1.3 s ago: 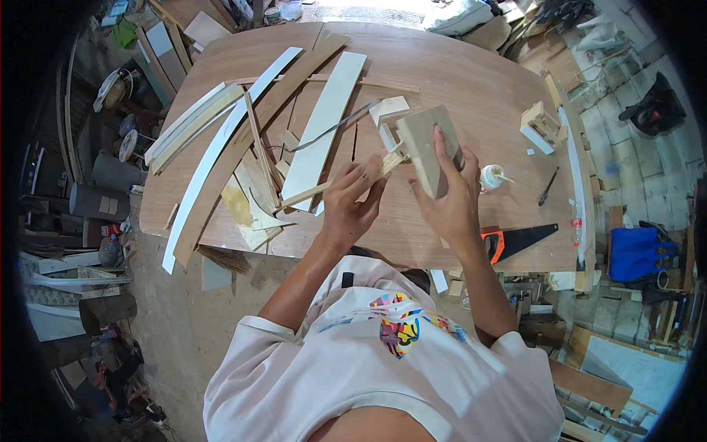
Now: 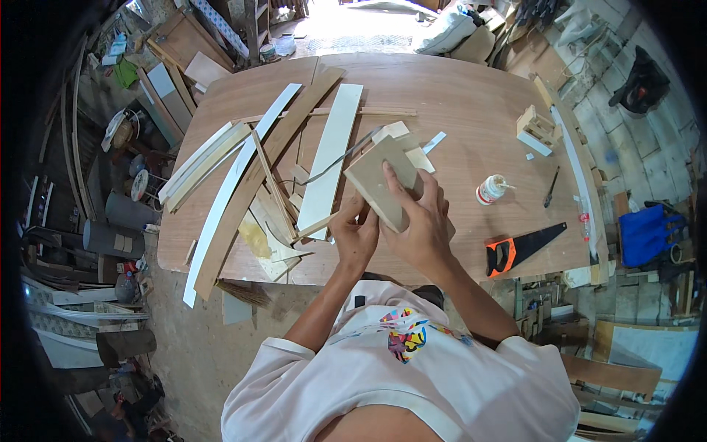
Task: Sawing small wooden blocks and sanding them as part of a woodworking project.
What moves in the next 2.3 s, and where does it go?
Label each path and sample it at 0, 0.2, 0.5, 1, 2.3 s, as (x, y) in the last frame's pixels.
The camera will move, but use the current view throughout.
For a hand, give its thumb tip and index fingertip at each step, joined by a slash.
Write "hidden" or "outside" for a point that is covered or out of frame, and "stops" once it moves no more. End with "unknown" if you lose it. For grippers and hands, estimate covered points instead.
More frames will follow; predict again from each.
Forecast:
sanding block with red sandpaper: (383, 182) (396, 166) (423, 173) (439, 244) (469, 189)
small pale wooden block: (371, 187) (367, 187) (364, 203) (361, 242) (414, 221)
left hand: (378, 203)/(364, 183) (368, 204)/(356, 186) (363, 219)/(349, 202) (347, 235)/(348, 232) (412, 209)/(415, 206)
right hand: (397, 214)/(394, 164) (398, 209)/(397, 155) (421, 207)/(427, 165) (438, 253)/(428, 237) (479, 196)/(447, 177)

